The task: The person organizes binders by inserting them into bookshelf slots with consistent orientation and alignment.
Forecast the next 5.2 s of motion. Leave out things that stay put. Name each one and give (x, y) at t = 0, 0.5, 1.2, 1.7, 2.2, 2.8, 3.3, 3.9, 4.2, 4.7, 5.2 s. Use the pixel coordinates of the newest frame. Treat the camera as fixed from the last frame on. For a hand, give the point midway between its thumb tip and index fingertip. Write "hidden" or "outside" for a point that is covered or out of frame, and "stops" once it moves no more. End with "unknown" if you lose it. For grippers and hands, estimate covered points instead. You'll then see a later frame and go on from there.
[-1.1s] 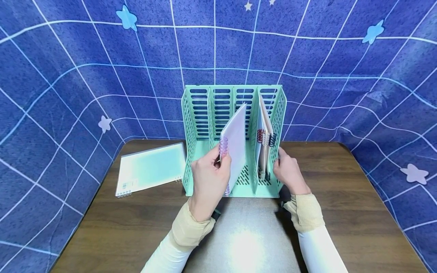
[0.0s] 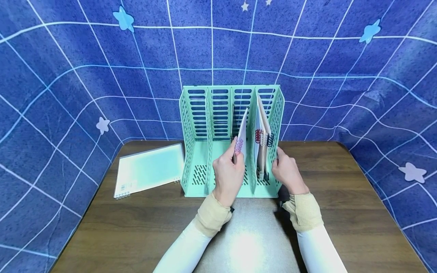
left hand: (232, 143) (233, 146) (232, 150) (232, 155) (231, 159) (228, 159) (230, 155) (233, 154) (233, 155) (215, 142) (174, 131)

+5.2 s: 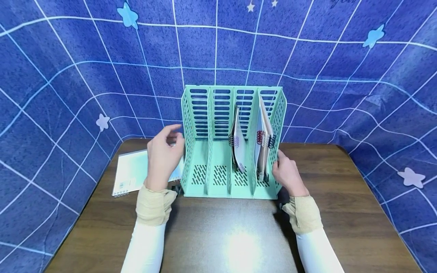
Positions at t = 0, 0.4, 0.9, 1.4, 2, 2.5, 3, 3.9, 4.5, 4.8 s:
light blue ring binder notebook: (143, 168) (143, 168) (143, 168) (143, 168) (151, 166) (151, 164) (149, 163) (149, 161) (153, 150) (151, 146)
left hand: (176, 130) (164, 138) (169, 161) (175, 170) (178, 171) (174, 176) (167, 168) (157, 157) (149, 147) (142, 141)

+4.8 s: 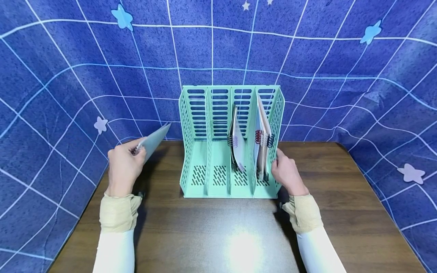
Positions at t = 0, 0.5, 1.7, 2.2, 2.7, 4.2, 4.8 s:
light blue ring binder notebook: (147, 149) (144, 149) (151, 150) (148, 148) (140, 149) (208, 160) (228, 156)
left hand: (139, 143) (129, 137) (121, 134) (111, 138) (99, 147) (178, 147) (203, 138)

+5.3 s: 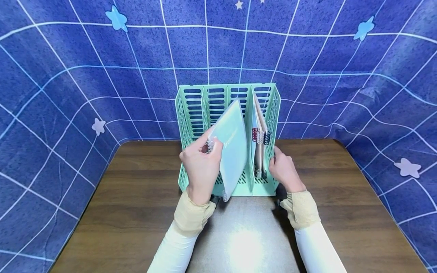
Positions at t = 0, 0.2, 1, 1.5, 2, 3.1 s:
light blue ring binder notebook: (231, 149) (231, 145) (236, 135) stops
left hand: (211, 132) (213, 130) (222, 127) stops

